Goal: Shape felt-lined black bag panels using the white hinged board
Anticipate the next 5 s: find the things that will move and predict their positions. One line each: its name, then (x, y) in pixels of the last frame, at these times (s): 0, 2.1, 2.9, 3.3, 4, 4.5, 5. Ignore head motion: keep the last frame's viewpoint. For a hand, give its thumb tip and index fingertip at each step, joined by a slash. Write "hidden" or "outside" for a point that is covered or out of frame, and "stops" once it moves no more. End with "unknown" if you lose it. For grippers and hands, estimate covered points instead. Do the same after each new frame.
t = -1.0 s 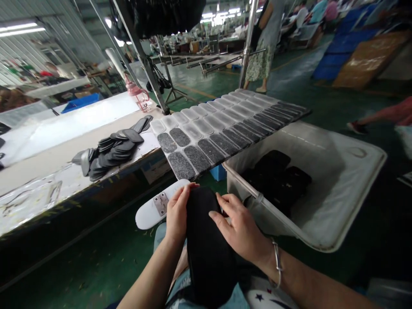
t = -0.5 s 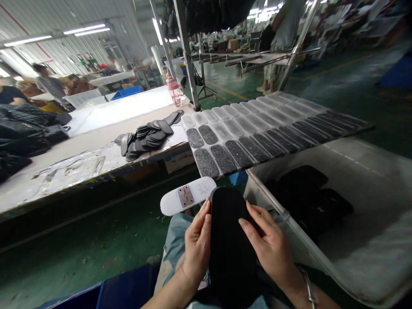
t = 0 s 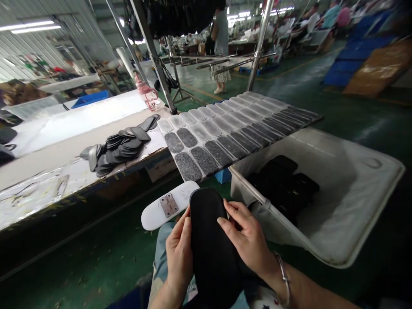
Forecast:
black quilted bag with felt-lined base panel: (213, 247) (212, 244) (213, 243) (212, 245) (214, 243) (215, 242) (221, 239)
left hand: (188, 219)/(189, 209) (192, 203)/(206, 187) (191, 199)/(209, 186) (191, 196)/(208, 187) (202, 203)/(208, 186) (199, 194)/(208, 185) (215, 238)/(210, 213)

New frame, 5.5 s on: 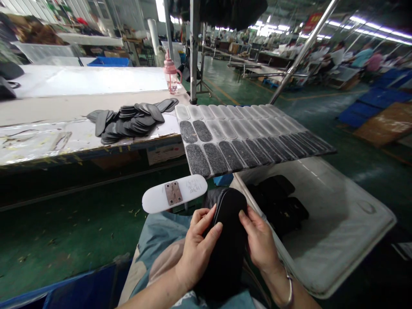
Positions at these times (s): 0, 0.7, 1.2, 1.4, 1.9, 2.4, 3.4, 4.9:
black quilted bag with felt-lined base panel: (224, 242) (220, 245) (219, 237) (219, 237) (220, 239) (218, 235) (219, 235) (219, 238)
left hand: (220, 224)/(219, 206) (214, 214)/(213, 210) (207, 205)/(202, 209) (205, 205)/(200, 207) (209, 203)/(204, 204) (209, 199)/(208, 195) (212, 199)/(210, 193) (216, 196)/(215, 194)
right hand: (240, 212)/(237, 199) (234, 212)/(233, 197) (230, 214)/(231, 195) (232, 215)/(230, 201) (234, 217)/(232, 208) (232, 218)/(230, 203) (231, 208)/(228, 206) (229, 216)/(231, 218)

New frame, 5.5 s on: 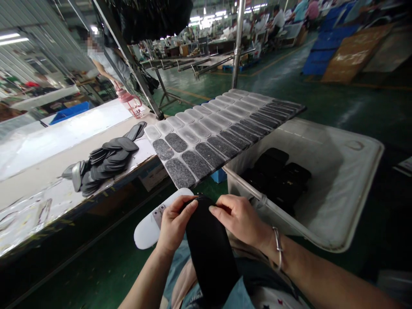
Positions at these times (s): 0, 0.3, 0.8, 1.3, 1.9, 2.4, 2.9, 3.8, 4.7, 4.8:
black quilted bag with felt-lined base panel: (211, 248) (211, 248) (241, 248) (237, 259) (229, 250) (224, 238) (215, 245) (199, 253) stops
left hand: (197, 203)/(197, 200) (196, 199)/(197, 197) (208, 211)/(207, 211) (210, 256)/(213, 247) (208, 254)/(207, 256) (203, 254)/(203, 257) (206, 241)/(211, 243) (191, 227)/(189, 209) (195, 217)/(198, 207) (192, 216)/(195, 207)
right hand: (212, 208)/(221, 217) (213, 212)/(217, 214) (232, 214)/(225, 209) (230, 246)/(218, 245) (239, 237)/(226, 218) (240, 206)/(237, 191) (227, 211)/(221, 194) (204, 218)/(198, 202) (202, 212)/(201, 208) (203, 211)/(198, 203)

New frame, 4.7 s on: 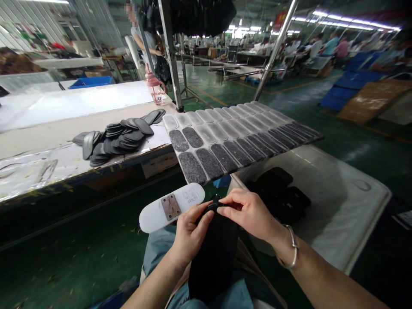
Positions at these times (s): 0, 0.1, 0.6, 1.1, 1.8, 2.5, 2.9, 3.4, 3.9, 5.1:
black quilted bag with felt-lined base panel: (214, 251) (212, 250) (211, 224) (209, 220) (211, 245) (211, 245) (212, 247) (214, 245) (218, 246) (220, 245)
right hand: (220, 210)/(219, 205) (221, 209)/(217, 200) (220, 206)/(220, 207) (221, 209)/(215, 214) (229, 216)/(226, 202) (226, 215)/(224, 203) (229, 214)/(225, 208) (229, 213)/(225, 213) (224, 214)/(220, 198) (231, 227)/(229, 224)

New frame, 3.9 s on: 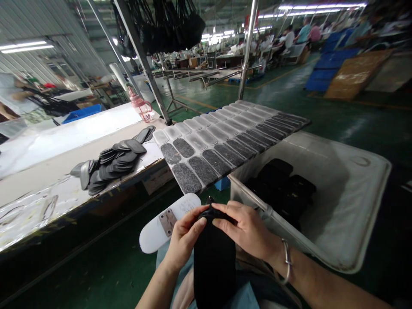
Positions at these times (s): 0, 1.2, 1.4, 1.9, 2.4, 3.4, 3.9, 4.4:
black quilted bag with felt-lined base panel: (214, 256) (219, 254) (222, 254) (226, 261) (224, 253) (229, 228) (242, 186) (301, 161)
left hand: (204, 220)/(207, 210) (202, 204)/(203, 200) (204, 204)/(204, 200) (207, 208)/(209, 203) (209, 237)/(211, 239) (220, 228)/(218, 228) (232, 185)/(225, 192) (293, 162)/(284, 167)
right hand: (216, 222)/(210, 206) (227, 233)/(227, 230) (229, 230)/(231, 238) (231, 231)/(236, 235) (233, 226)/(238, 232) (239, 221)/(245, 231) (253, 196)/(257, 189) (315, 190)/(323, 161)

